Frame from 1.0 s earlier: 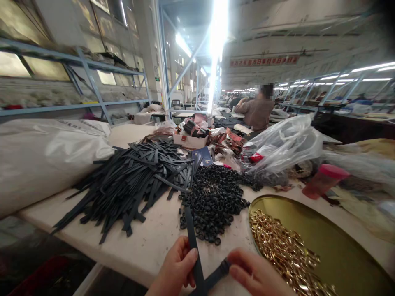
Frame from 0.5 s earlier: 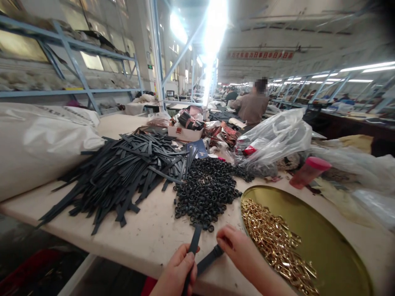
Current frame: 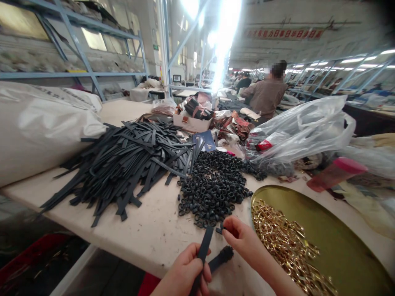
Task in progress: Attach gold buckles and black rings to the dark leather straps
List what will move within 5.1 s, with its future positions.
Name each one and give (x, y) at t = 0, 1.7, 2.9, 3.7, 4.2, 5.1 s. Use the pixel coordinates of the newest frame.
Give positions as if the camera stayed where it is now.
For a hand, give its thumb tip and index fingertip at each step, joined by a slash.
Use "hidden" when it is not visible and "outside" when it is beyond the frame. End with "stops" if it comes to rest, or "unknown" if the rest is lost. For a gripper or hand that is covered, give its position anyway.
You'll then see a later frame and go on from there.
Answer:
dark leather strap: (202, 253) hidden outside (233, 291) outside (208, 257)
gold buckle: hidden (277, 230) (246, 292) (229, 290) outside hidden
right hand: (222, 232)/(223, 233) (274, 231)/(273, 239) outside/(243, 280) (239, 290)/outside outside (223, 237)/(222, 240)

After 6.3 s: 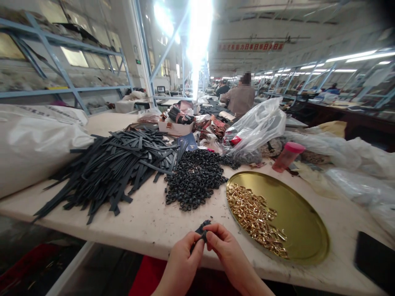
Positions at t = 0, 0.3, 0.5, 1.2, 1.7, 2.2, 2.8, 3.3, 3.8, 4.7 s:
dark leather strap: (197, 241) (196, 244) (193, 241) (193, 250) (199, 264) (204, 273) (193, 236) (198, 231) (204, 224) (174, 247)
small black ring: (204, 234) (202, 233) (198, 233) (199, 242) (201, 262) hidden hidden hidden hidden (204, 222)
gold buckle: hidden (198, 240) (194, 235) (206, 235) hidden hidden hidden hidden hidden (208, 216)
left hand: (204, 239)/(205, 249) (200, 244)/(202, 236) (196, 239)/(197, 231) (203, 245)/(199, 247) (204, 270)/(203, 264) (203, 278)/(206, 273) (193, 225)/(196, 225) (139, 178)/(137, 176) (175, 249)/(183, 232) (188, 232)/(191, 226)
right hand: (205, 235)/(204, 234) (203, 233)/(203, 235) (204, 230)/(201, 239) (203, 237)/(205, 245) (201, 257)/(205, 256) (208, 274)/(205, 277) (196, 222)/(194, 224) unknown

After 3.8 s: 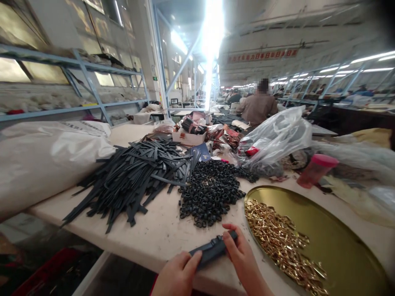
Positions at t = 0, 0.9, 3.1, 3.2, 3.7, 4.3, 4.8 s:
dark leather strap: (222, 246) (194, 266) stops
dark leather strap: (206, 257) (201, 255) hidden (229, 246) (231, 255) (222, 260) (223, 245)
gold buckle: hidden hidden hidden hidden (250, 219) (225, 242) (220, 247)
left hand: (191, 272)/(200, 253) (206, 254)/(209, 246) unknown
right hand: (224, 236)/(222, 230) (223, 219)/(224, 223) (261, 218)/(261, 221) (261, 218)/(262, 221) (255, 222)/(251, 225) (234, 248)/(223, 241) (224, 242)/(220, 239)

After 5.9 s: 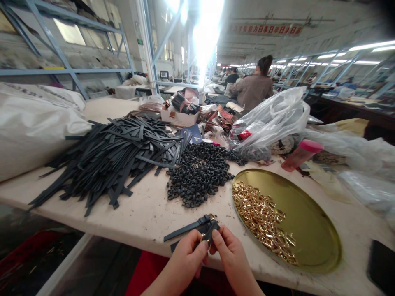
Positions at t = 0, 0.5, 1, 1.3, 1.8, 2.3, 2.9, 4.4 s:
dark leather strap: (209, 235) (213, 250) (216, 254) (207, 226) (201, 215) (203, 214) (203, 229) (206, 248)
small black ring: hidden hidden hidden hidden (213, 192) (210, 211) (208, 224) (212, 246)
gold buckle: (206, 239) (207, 252) (208, 260) (200, 228) hidden hidden hidden hidden
left hand: (209, 240)/(208, 249) (211, 255)/(211, 264) (215, 265)/(207, 273) (209, 234)/(206, 230) (202, 215)/(202, 222) (207, 215)/(203, 224) (206, 230)/(207, 239) (207, 249)/(208, 261)
right hand: (213, 231)/(211, 244) (218, 242)/(216, 254) (211, 256)/(213, 259) (215, 214)/(211, 229) (213, 194)/(211, 192) (214, 209)/(210, 207) (215, 222)/(213, 214) (217, 244)/(217, 239)

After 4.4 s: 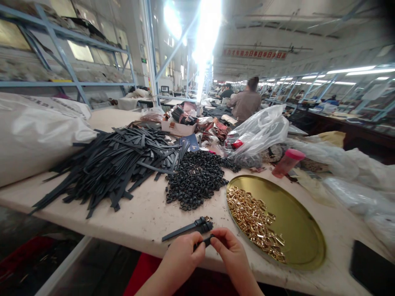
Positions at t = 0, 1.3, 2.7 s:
dark leather strap: (202, 243) (199, 239) (207, 255)
small black ring: (207, 241) (206, 239) (204, 257)
left hand: (203, 243)/(203, 254) (201, 240)/(198, 237) (206, 260)/(206, 250)
right hand: (212, 239)/(212, 235) (210, 232)/(203, 235) (208, 254)/(206, 259)

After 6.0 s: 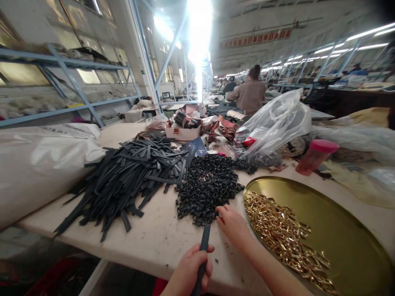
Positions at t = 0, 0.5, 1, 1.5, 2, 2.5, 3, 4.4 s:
dark leather strap: (202, 255) (202, 255) (209, 257) (212, 251) (217, 264) (224, 251) (217, 252) (211, 244)
small black ring: hidden (218, 220) (222, 224) (221, 242) (222, 255) hidden hidden hidden
gold buckle: hidden hidden hidden hidden hidden hidden (247, 209) (217, 246)
left hand: (207, 254)/(212, 250) (207, 246)/(213, 250) (213, 259)/(217, 254) (212, 256)/(217, 264) (214, 270)/(217, 287) (218, 251)/(219, 245) (221, 258)/(221, 269) (215, 247)/(217, 251)
right hand: (220, 215)/(216, 212) (221, 221)/(220, 222) (222, 222)/(216, 218) (224, 243)/(219, 234) (224, 257)/(217, 251) (217, 259)/(212, 256) (250, 212)/(250, 217) (219, 246)/(218, 254)

